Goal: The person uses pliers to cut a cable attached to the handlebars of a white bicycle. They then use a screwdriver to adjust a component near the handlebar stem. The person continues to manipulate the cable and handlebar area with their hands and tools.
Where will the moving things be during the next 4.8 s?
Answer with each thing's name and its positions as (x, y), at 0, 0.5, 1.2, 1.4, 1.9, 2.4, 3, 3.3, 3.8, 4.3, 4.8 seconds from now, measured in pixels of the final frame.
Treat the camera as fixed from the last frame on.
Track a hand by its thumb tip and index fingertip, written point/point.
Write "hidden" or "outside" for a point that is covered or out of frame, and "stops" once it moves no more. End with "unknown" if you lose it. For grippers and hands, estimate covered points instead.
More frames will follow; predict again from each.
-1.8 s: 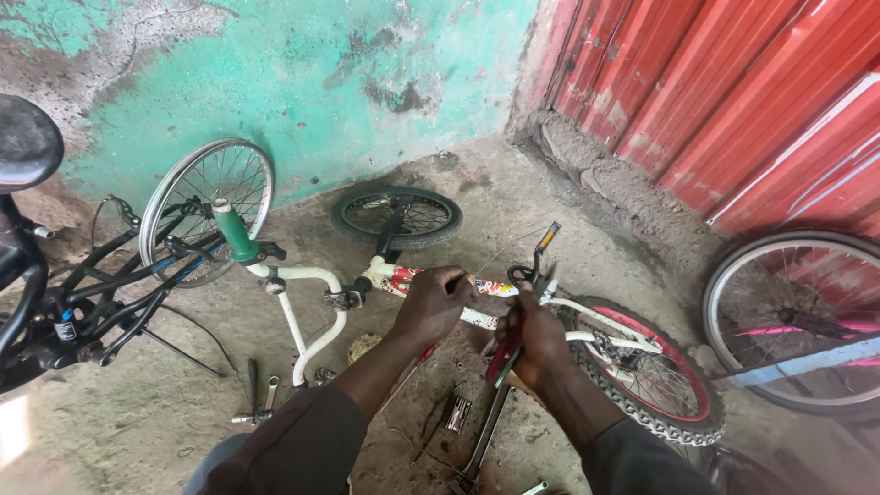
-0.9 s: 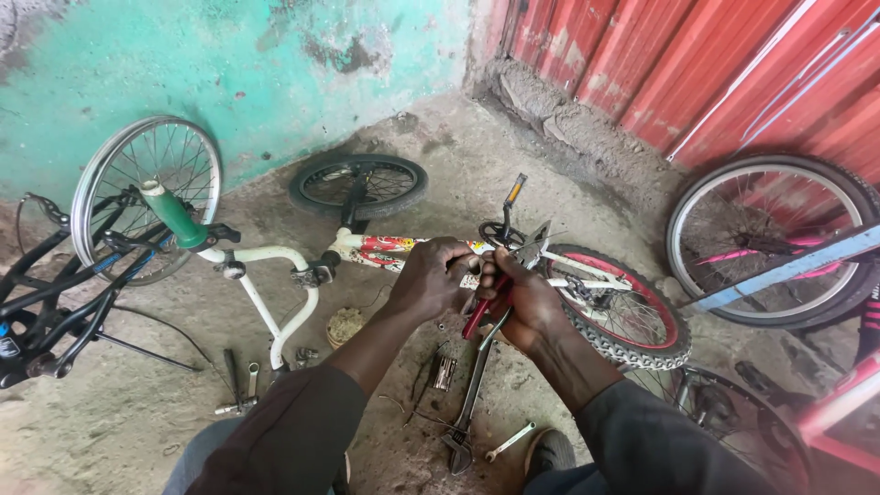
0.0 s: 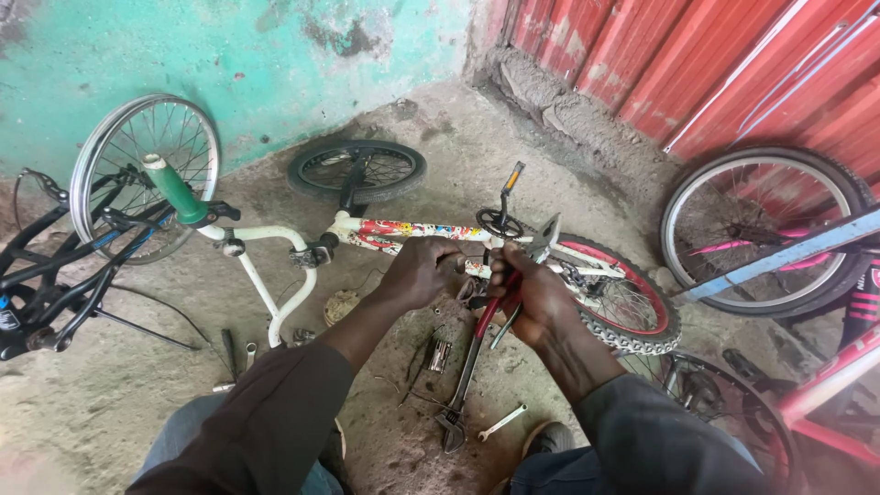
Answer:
red-handled pliers: (523, 269) (539, 272) (527, 266) (524, 260) (522, 258) (519, 266) (524, 258) (521, 259) (525, 256) (523, 259) (533, 251)
thin steel brake wire: (476, 256) (495, 257) (484, 253) (477, 251) (476, 251) (481, 258) (486, 260) (488, 254) (478, 248) stops
left hand: (454, 258)/(460, 263) (484, 266)/(489, 275) (472, 260)/(478, 270) (467, 261)/(472, 272) (465, 263)/(473, 274) (475, 258)/(478, 272) (479, 263)/(483, 273) (487, 255)/(496, 265) (459, 257)/(460, 263) (462, 259)/(467, 269) (463, 257)/(467, 270)
right hand: (511, 243)/(498, 254) (514, 257)/(512, 274) (503, 261)/(495, 271) (498, 260)/(492, 272) (497, 255)/(491, 267) (502, 256)/(490, 262) (505, 248)/(499, 261) (504, 243)/(495, 257) (504, 244)/(498, 258) (504, 239)/(493, 260) (505, 241)/(497, 248)

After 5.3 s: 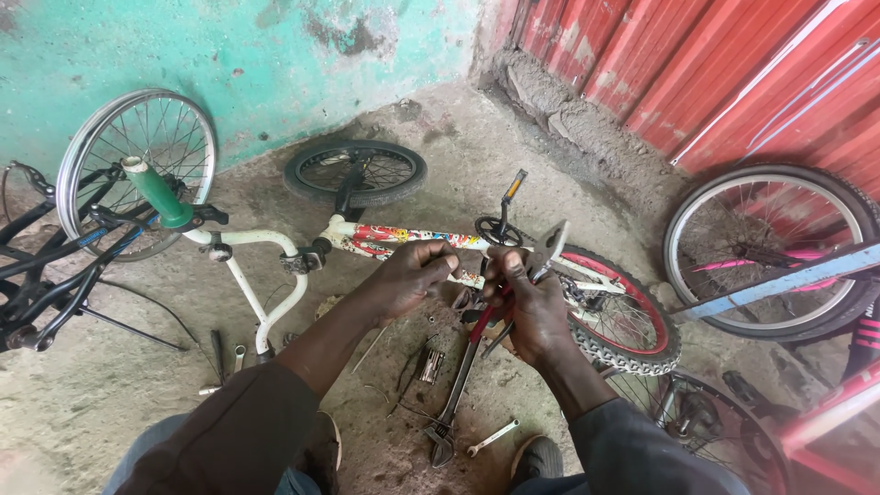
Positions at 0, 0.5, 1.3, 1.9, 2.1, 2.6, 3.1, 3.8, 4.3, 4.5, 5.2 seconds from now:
red-handled pliers: (528, 275) (511, 286) (519, 294) (535, 272) (529, 271) (527, 269) (523, 274) (522, 271) (525, 271) (520, 275) (601, 265)
thin steel brake wire: (470, 261) (478, 274) (488, 281) (478, 271) (476, 272) (476, 275) (481, 278) (478, 270) (488, 281) (489, 284) (506, 267)
left hand: (452, 264)/(451, 278) (469, 281)/(471, 295) (469, 277)/(474, 291) (454, 271)/(469, 284) (460, 272)/(473, 282) (461, 273)/(475, 278) (464, 277)/(471, 287) (463, 271)/(472, 285) (478, 283)/(485, 297) (485, 285)/(494, 300) (456, 278)/(466, 284)
right hand: (511, 253)/(496, 260) (492, 278)/(485, 287) (504, 271)/(494, 279) (495, 265)/(498, 270) (494, 269)/(495, 272) (493, 271)/(494, 275) (492, 277)/(493, 281) (493, 268)/(492, 278) (498, 266)/(499, 279) (496, 275)/(498, 276) (584, 233)/(578, 241)

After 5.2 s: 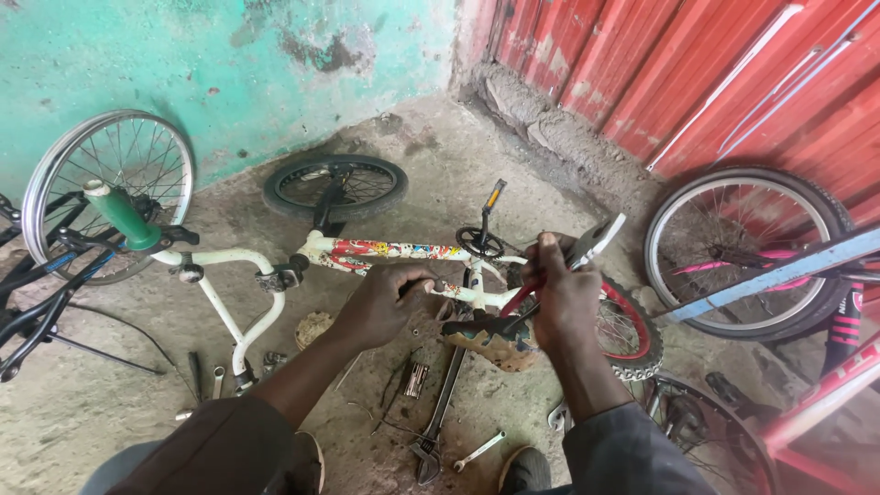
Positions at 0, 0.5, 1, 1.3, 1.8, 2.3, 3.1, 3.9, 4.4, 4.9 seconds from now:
red-handled pliers: (567, 267) (500, 280) (530, 279) (533, 282) (535, 290) (613, 285) (501, 289) (490, 283) stops
thin steel brake wire: (474, 272) (451, 280) (453, 269) (453, 264) (441, 272) (481, 260) (451, 267) (448, 283) stops
left hand: (426, 285)/(436, 291) (424, 288)/(436, 296) (411, 283)/(423, 289) (403, 272)/(419, 278) (401, 278)/(404, 294) (379, 262)/(378, 284) (417, 270)/(431, 292) (430, 289)/(432, 309) (424, 293)/(428, 310) (429, 277)/(432, 303)
right hand: (549, 236)/(544, 244) (472, 267)/(466, 279) (511, 249)/(507, 252) (509, 257)/(506, 262) (515, 257)/(501, 268) (615, 249)/(614, 253) (484, 267)/(467, 284) (466, 269)/(454, 282) stops

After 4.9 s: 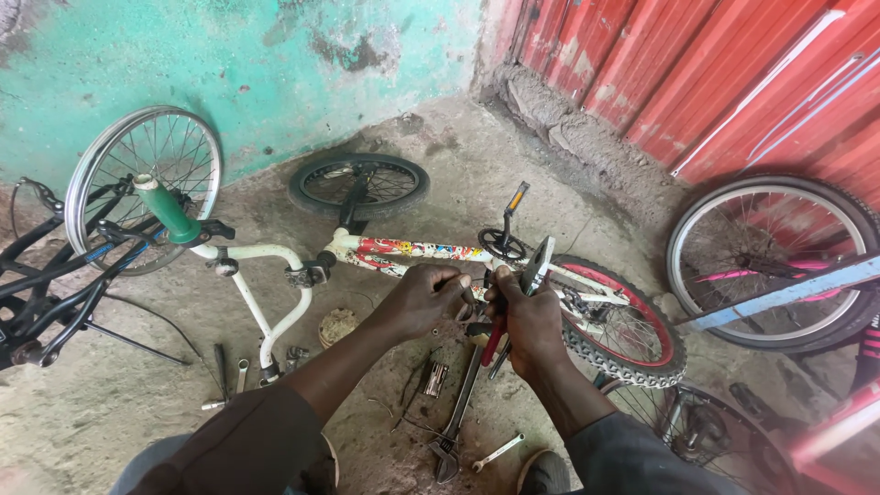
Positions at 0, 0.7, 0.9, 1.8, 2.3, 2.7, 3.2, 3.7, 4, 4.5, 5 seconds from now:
red-handled pliers: (524, 289) (546, 281) (528, 282) (531, 281) (533, 283) (522, 291) (463, 307) (447, 306) (451, 298) (454, 282) (457, 296)
thin steel brake wire: (480, 281) (486, 272) (480, 279) (479, 281) (478, 293) (442, 288) (424, 303) (419, 300) (415, 302) (420, 300) (423, 307)
left hand: (462, 280)/(464, 305) (456, 280)/(457, 304) (465, 281)/(469, 305) (455, 289)/(464, 299) (454, 299)/(464, 311) (395, 297)/(401, 305) (403, 302)/(413, 306) (400, 300)/(410, 298) (400, 300)/(409, 300) (398, 306)/(411, 312) (390, 312)/(405, 318)
right hand: (502, 270)/(489, 282) (527, 257)/(514, 269) (502, 270)/(496, 283) (504, 268)/(495, 285) (503, 278)/(501, 291) (502, 273)/(497, 303) (444, 311)/(446, 309) (434, 312)/(432, 309) (430, 308)/(426, 310) (437, 297)/(439, 298) (441, 305)/(443, 307)

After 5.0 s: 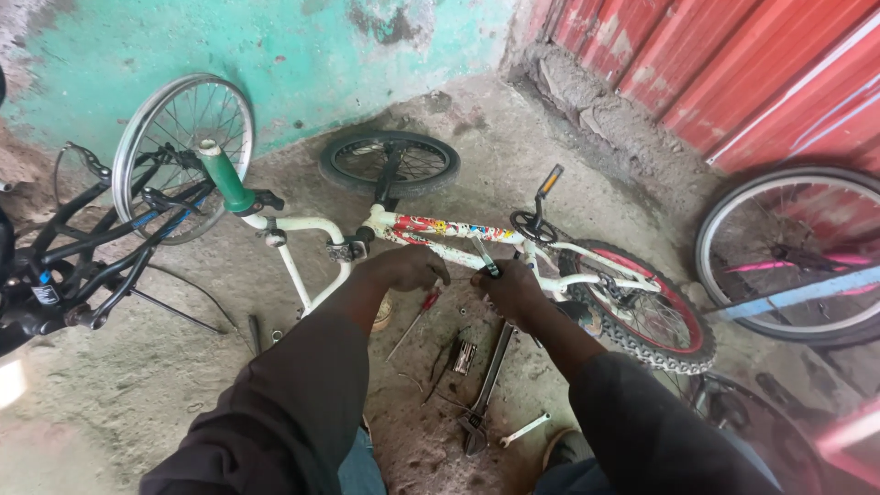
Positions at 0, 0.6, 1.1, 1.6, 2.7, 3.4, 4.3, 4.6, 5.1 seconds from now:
red-handled pliers: (494, 269) (498, 270) (496, 252) (500, 260) (485, 273) (486, 267) (483, 277) (498, 269) (509, 255)
thin steel brake wire: (461, 279) (460, 277) (469, 261) (469, 267) (457, 273) (459, 276) (455, 289) (458, 280) (480, 248)
left hand: (428, 283)/(442, 289) (435, 276)/(447, 283) (449, 264)/(457, 265) (454, 265)/(453, 280) (445, 270)/(446, 274) (451, 279)/(453, 284) (446, 289)/(440, 303) (432, 279)/(432, 288) (461, 250)/(453, 261)
right hand: (478, 278)/(480, 281) (478, 277)/(480, 276) (485, 263)/(488, 263) (490, 271)/(491, 270) (471, 281)/(470, 279) (471, 277)/(468, 280) (468, 289)/(470, 290) (490, 283)/(494, 288) (494, 277)/(503, 271)

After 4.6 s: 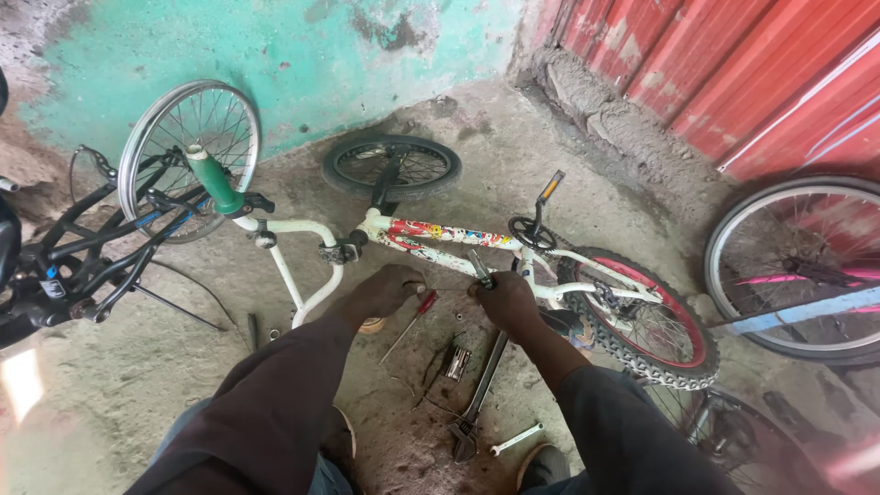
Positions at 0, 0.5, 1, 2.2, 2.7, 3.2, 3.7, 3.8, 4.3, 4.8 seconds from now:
red-handled pliers: (487, 278) (497, 264) (526, 282) (518, 291) (563, 274) (551, 286) (539, 273) (537, 274) (553, 288) (561, 290)
thin steel brake wire: (445, 287) (466, 256) (444, 243) hidden hidden hidden hidden hidden hidden hidden
black cable housing with metal tip: hidden hidden hidden (428, 211) (417, 208) (440, 199) (403, 213) (403, 217) (389, 234) (397, 259)
left hand: (419, 286)/(420, 295) (445, 258)/(437, 269) (390, 231)/(373, 197) (407, 165)/(437, 171) (428, 201)/(445, 213) (423, 174)/(442, 181) (389, 158)/(407, 169) (383, 155)/(402, 168) (343, 138)/(365, 143) (393, 166)/(413, 176)
right hand: (477, 291)/(482, 296) (481, 285)/(490, 279) (507, 280)/(513, 288) (492, 255)/(498, 267) (546, 245)/(527, 254) (518, 286)/(516, 291) (509, 272)/(508, 278) (506, 271)/(509, 278) (516, 277)/(516, 255) (530, 273)/(521, 275)

